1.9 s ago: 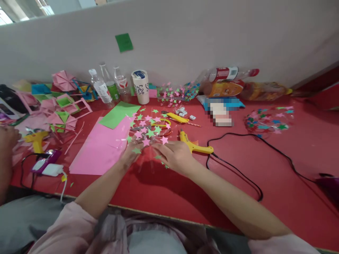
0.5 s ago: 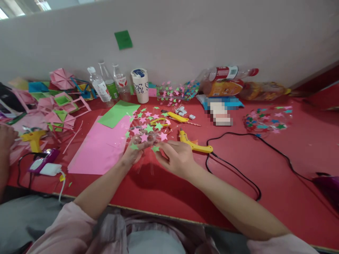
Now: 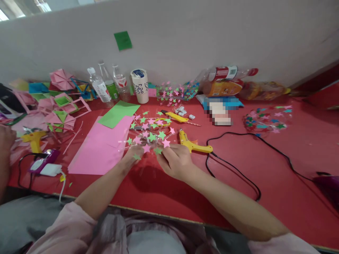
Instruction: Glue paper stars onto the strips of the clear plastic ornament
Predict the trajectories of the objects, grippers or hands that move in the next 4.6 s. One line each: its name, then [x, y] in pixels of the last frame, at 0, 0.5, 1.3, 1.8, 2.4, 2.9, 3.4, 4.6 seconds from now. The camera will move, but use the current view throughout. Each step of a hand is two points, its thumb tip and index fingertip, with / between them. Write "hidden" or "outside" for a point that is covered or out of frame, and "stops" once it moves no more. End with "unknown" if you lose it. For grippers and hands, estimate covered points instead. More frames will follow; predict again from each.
clear plastic ornament with pink and green stars: [148, 136] [146, 134] [145, 131] [148, 131] [148, 132] [145, 130] [145, 127] [139, 120]
right hand: [160, 149]/[158, 155] [156, 150]/[157, 151] [157, 152]/[161, 157] [155, 148]/[155, 145] [158, 145]/[157, 141] [159, 146]/[157, 140] [174, 138]/[171, 134] [144, 146]/[145, 149]

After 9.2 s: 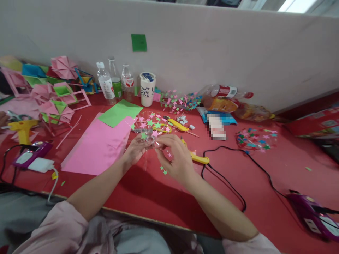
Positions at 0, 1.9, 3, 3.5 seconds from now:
right hand: [159, 149]/[154, 142] [158, 148]/[157, 150] [162, 147]/[157, 140] [156, 150]/[150, 146]

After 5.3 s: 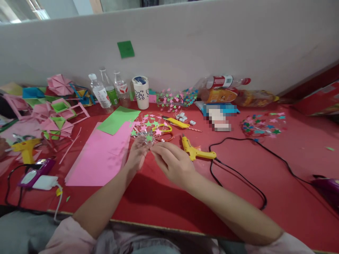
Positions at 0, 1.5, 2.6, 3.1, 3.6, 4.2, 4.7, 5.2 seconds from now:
right hand: [156, 153]/[149, 151] [159, 150]/[154, 147] [153, 159]/[150, 161] [160, 151]/[157, 153] [158, 152]/[150, 152] [157, 154]/[148, 151] [157, 153]/[148, 153] [154, 154]/[146, 151]

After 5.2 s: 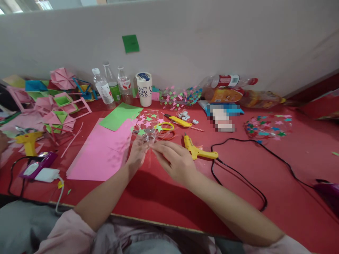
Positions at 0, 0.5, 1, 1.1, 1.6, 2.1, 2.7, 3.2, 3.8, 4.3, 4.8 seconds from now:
left hand: [156, 139]/[152, 137] [156, 141]/[150, 136] [157, 142]/[153, 136] [155, 141]/[150, 133] [154, 140]/[149, 133] [156, 145]/[148, 139] [155, 142]/[150, 135] [152, 138]/[147, 134] [150, 137]/[146, 133] unknown
right hand: [157, 151]/[149, 148] [157, 152]/[151, 154] [162, 151]/[151, 144] [167, 149]/[156, 143] [157, 147]/[154, 144] [162, 146]/[157, 147] [160, 145]/[158, 143] [164, 143]/[167, 147] [157, 156]/[153, 156] [162, 149]/[159, 151] [162, 145]/[158, 146]

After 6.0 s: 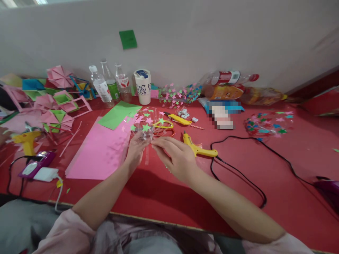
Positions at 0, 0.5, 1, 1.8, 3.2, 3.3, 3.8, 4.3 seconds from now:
clear plastic ornament with pink and green stars: [147, 126] [146, 125] [147, 127] [144, 124] [147, 129] [148, 127] [146, 116] [141, 119]
right hand: [157, 147]/[150, 145] [157, 148]/[151, 149] [162, 144]/[155, 140] [169, 143]/[162, 142] [162, 160]/[155, 158] [162, 161]/[155, 158] [158, 165]/[151, 162] [169, 155]/[160, 156]

